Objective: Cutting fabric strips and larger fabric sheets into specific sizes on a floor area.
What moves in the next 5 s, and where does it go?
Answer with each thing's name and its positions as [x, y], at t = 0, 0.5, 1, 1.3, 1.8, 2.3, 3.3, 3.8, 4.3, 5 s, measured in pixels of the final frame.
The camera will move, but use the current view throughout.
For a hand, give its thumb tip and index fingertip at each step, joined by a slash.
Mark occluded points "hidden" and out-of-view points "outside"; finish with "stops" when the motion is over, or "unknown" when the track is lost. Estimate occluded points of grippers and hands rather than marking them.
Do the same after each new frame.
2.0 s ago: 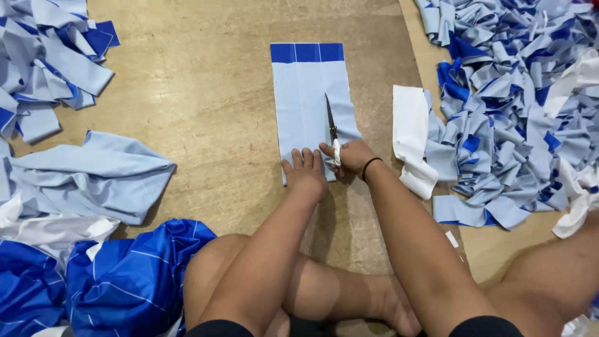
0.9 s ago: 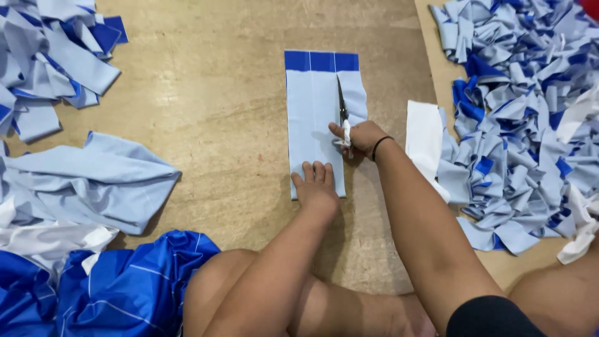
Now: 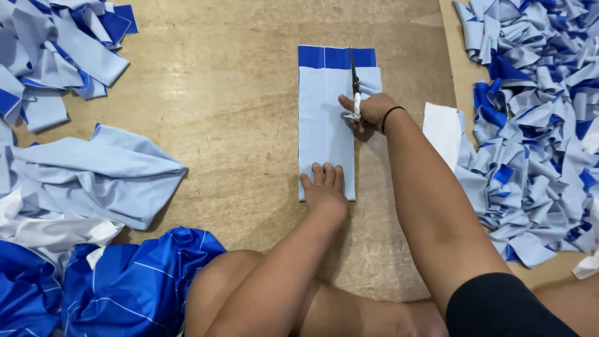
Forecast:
scissors with white handles: [356, 89] [385, 97] [423, 199] [416, 205] [415, 206] [414, 203] [411, 207] [411, 208] [373, 256] [357, 239]
folded light blue fabric piece with dark blue end: [327, 124] [323, 124] [324, 128] [330, 125] [338, 128] [332, 122] [334, 127] [332, 126] [337, 128] [341, 125]
light blue fabric strip with dark blue end: [369, 79] [403, 88] [461, 204] [500, 252] stops
white fabric strip: [442, 134] [442, 134] [468, 218] [480, 254] stops
left hand: [336, 190]/[338, 166] [331, 192]/[333, 167] [329, 197]/[332, 168] [340, 193]/[336, 164] [343, 201]/[345, 201] [341, 189]/[341, 194] [327, 193]/[327, 157] [326, 194]/[326, 157] [326, 199]/[328, 154] [330, 202]/[327, 152]
right hand: [337, 98]/[354, 113] [366, 104]/[380, 123] [402, 208]/[414, 228] [394, 224]/[419, 233] [396, 226]/[416, 235] [394, 227]/[414, 235] [393, 226]/[413, 233] [390, 227]/[414, 234] [366, 275]/[379, 288] [341, 256]/[358, 276]

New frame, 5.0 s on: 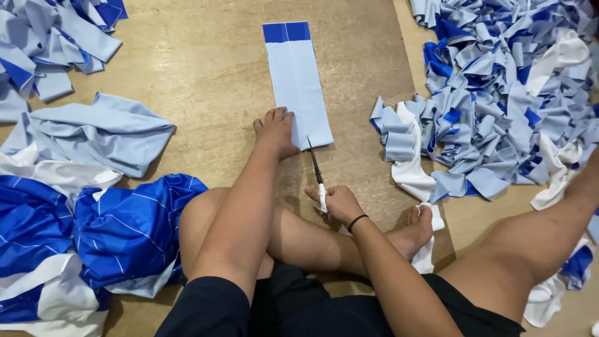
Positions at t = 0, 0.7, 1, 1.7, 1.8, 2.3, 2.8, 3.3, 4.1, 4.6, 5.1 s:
scissors with white handles: [318, 175] [325, 179] [320, 177] [317, 179] [316, 178] [316, 171] [312, 152] [312, 138] [305, 117] [300, 102] [295, 89]
folded light blue fabric piece with dark blue end: [297, 86] [302, 90] [299, 90] [299, 90] [300, 90] [301, 92] [300, 93] [300, 89] [292, 87] [285, 85] [281, 88]
light blue fabric strip with dark blue end: hidden hidden hidden hidden hidden hidden hidden hidden [313, 90] [309, 81] [305, 71]
right hand: [306, 190]/[324, 208] [312, 194]/[331, 213] [307, 197]/[325, 217] [304, 194]/[321, 213] [304, 194]/[321, 214] [301, 188]/[318, 207] [301, 165]/[315, 187] [299, 154]/[312, 170] [291, 133]/[306, 152] [288, 116]/[306, 134] [281, 101]/[297, 119]

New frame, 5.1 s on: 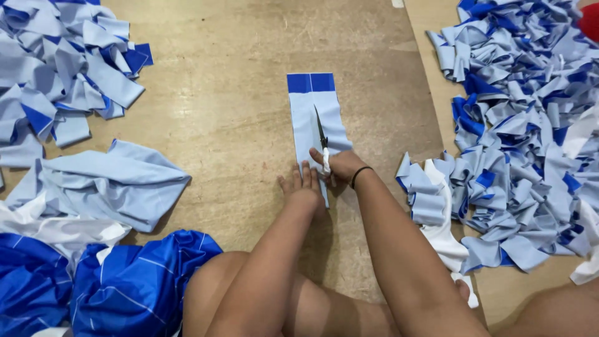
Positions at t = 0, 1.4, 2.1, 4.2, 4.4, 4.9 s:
scissors with white handles: [323, 140] [320, 113] [316, 102] hidden [366, 228] [373, 212]
folded light blue fabric piece with dark blue end: [307, 136] [310, 143] [308, 143] [437, 175] [450, 174] [450, 174]
light blue fabric strip with dark blue end: [421, 192] [421, 192] [421, 192] [462, 214] [462, 208] [462, 208]
light blue fabric strip with dark blue end: [333, 120] [330, 104] [328, 94] hidden hidden hidden
left hand: [318, 203]/[313, 168] [324, 215]/[319, 172] [322, 214]/[317, 173] [450, 213]/[447, 187] [361, 201]/[340, 169] [351, 264]/[317, 185]
right hand: [309, 152]/[323, 169] [305, 124]/[322, 142] [301, 118]/[321, 133] unknown

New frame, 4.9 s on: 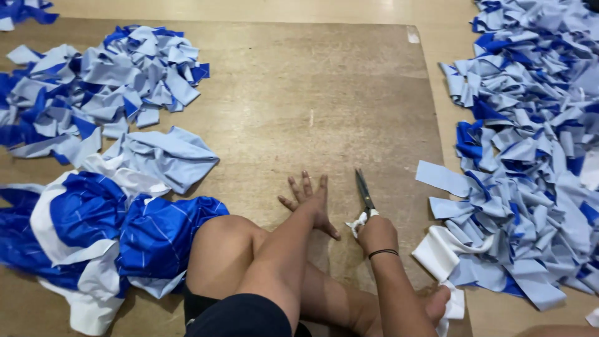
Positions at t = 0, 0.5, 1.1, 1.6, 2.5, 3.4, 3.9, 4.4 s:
scissors with white handles: [367, 201] [359, 190] [355, 189] [350, 188] [353, 217] stops
large blue striped fabric sheet with pale reverse: [168, 157] [168, 157] [163, 140] [143, 148] [249, 198] [161, 203] [290, 211] [353, 178]
left hand: [341, 238]/[321, 172] [342, 228]/[326, 166] [213, 158]/[194, 150] [186, 140]/[183, 140] [311, 175]/[311, 177] [201, 225]/[160, 201] [211, 203]/[213, 181] [171, 137]/[185, 122]
right hand: [358, 225]/[368, 228] [353, 216]/[360, 212] [348, 213]/[354, 212] [344, 216]/[347, 210] [314, 202]/[311, 186] [203, 184]/[211, 187] [423, 189]/[454, 165] unknown

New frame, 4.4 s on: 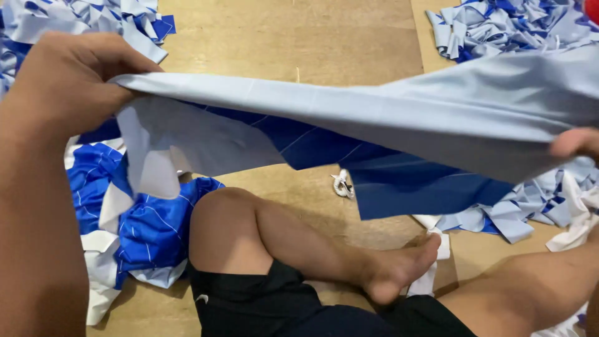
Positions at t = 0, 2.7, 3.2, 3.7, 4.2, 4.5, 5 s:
large blue striped fabric sheet with pale reverse: [356, 126] [333, 11] [238, 59] [250, 65] [248, 72] [252, 74] [257, 75]
left hand: [139, 85]/[153, 66] [332, 176]/[334, 160] [131, 135]/[120, 115] [291, 159]/[295, 148] [281, 155]/[283, 153] [283, 166]/[279, 158] [273, 166]/[274, 160]

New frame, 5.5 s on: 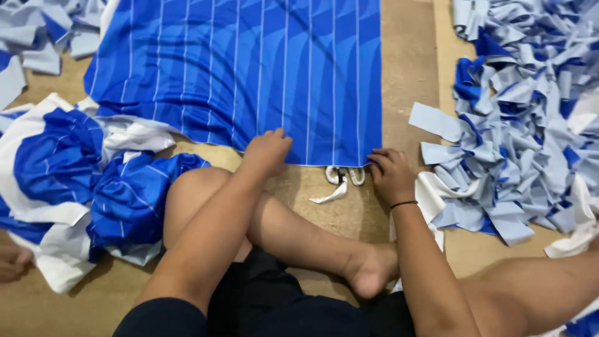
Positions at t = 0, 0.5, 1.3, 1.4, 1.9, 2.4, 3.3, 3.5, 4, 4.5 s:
large blue striped fabric sheet with pale reverse: [243, 75] [243, 82] [294, 94] [298, 89] [292, 99] [292, 97] [292, 93] [291, 92] [265, 86] [265, 86]
left hand: [281, 163]/[285, 148] [282, 165]/[285, 162] [292, 55]/[307, 48] [295, 37]/[307, 31] [298, 35]/[310, 27] [304, 37]/[309, 26] [349, 68]/[341, 30] [348, 67]/[340, 29] [338, 103]/[334, 67] [299, 138]/[304, 162]
right hand: [372, 165]/[371, 159] [374, 169]/[368, 162] [434, 75]/[432, 78] [421, 48]/[420, 53] [393, 50]/[401, 62] [393, 48]/[404, 61] [410, 38]/[413, 55] [409, 43]/[405, 58] [416, 52]/[406, 61] [369, 166]/[375, 172]

